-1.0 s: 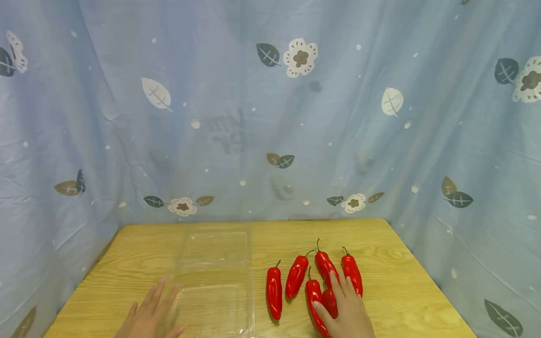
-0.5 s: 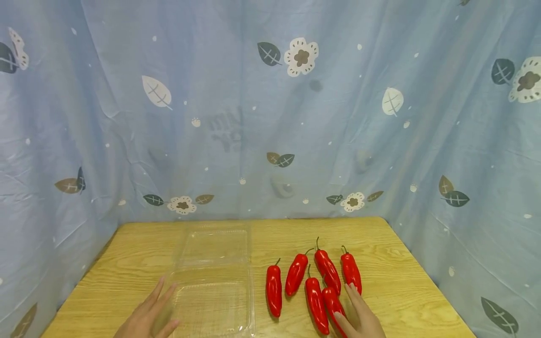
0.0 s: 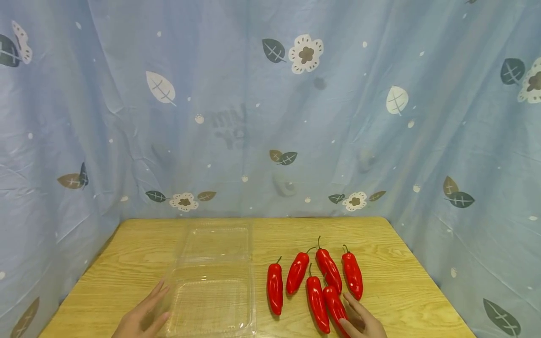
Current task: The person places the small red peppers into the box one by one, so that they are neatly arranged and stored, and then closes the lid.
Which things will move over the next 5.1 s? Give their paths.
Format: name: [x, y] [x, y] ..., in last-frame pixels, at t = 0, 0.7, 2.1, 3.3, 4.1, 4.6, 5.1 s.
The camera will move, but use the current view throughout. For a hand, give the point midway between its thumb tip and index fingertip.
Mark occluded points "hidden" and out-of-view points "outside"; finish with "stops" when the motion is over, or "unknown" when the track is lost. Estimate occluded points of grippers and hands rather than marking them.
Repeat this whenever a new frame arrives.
red pepper: [336, 311] [336, 311] [336, 313] [340, 311] [327, 294] [308, 278] [292, 274]
right hand: [342, 306] [336, 310] [336, 312] [343, 307] [329, 283] [310, 268] [294, 263]

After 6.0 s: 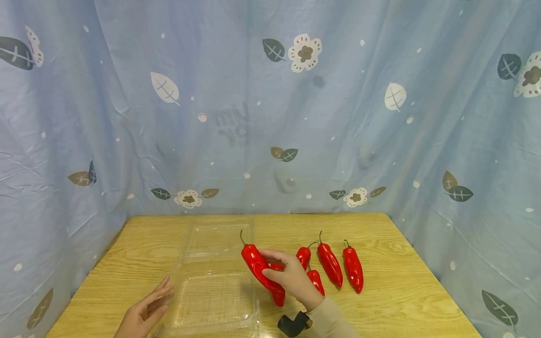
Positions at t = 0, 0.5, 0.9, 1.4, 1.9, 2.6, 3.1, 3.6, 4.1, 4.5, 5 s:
red pepper: [260, 269] [246, 276] [236, 284] [224, 295] [219, 304] [220, 313] [221, 316] [222, 314] stops
right hand: [260, 263] [246, 270] [235, 279] [222, 291] [217, 302] [216, 312] [218, 316] [217, 317] [217, 313] [216, 309] [215, 296]

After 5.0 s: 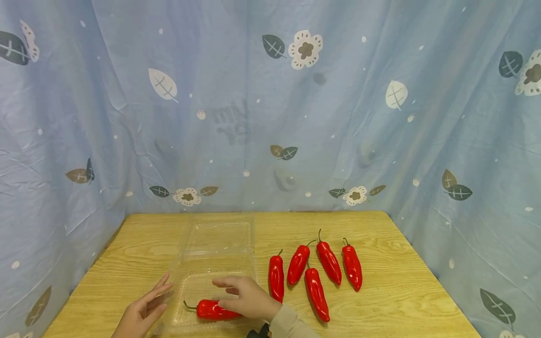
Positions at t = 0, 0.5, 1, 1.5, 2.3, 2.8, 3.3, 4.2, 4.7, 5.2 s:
right hand: [214, 294] [229, 274] [255, 262] [287, 250] [332, 242] [349, 242] [356, 248] [354, 253] [354, 256] [353, 258]

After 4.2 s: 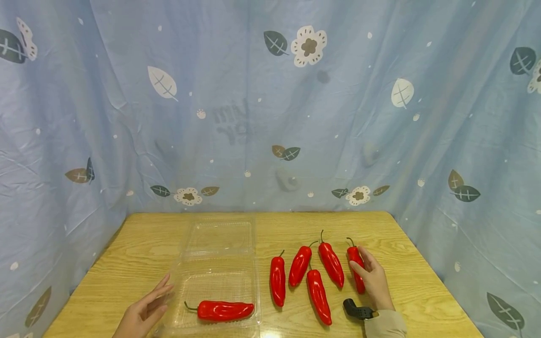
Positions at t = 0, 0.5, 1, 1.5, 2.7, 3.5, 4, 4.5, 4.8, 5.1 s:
red pepper: [357, 269] [356, 269] [354, 269] [354, 268] [355, 267] [356, 261] [351, 258] [342, 255] [333, 256] [322, 258]
right hand: [357, 255] [357, 258] [356, 260] [356, 261] [358, 261] [357, 253] [353, 249] [343, 247] [333, 249] [321, 251]

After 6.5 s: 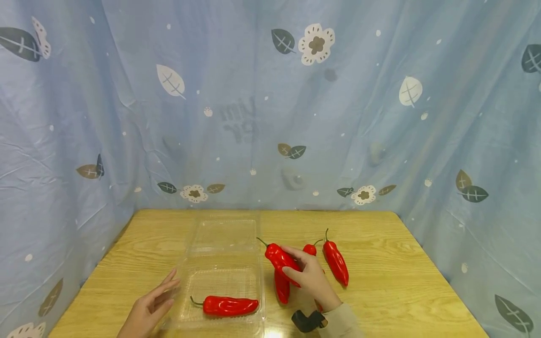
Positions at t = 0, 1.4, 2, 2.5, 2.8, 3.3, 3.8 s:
red pepper: [285, 263] [242, 274] [233, 275] [231, 282] [232, 285] stops
right hand: [282, 258] [236, 271] [225, 272] [223, 281] [223, 284] stops

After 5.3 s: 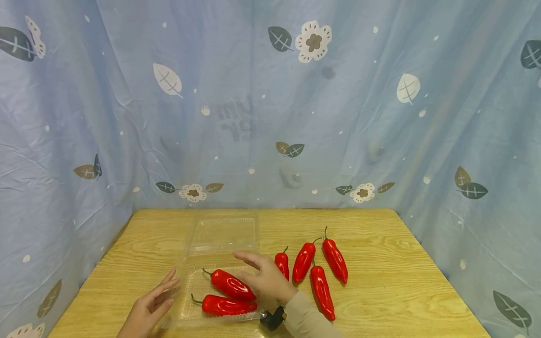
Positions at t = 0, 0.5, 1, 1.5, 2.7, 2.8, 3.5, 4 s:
right hand: [234, 265] [275, 245] [310, 240] [330, 242] [336, 256] [336, 257] [340, 255] [337, 250]

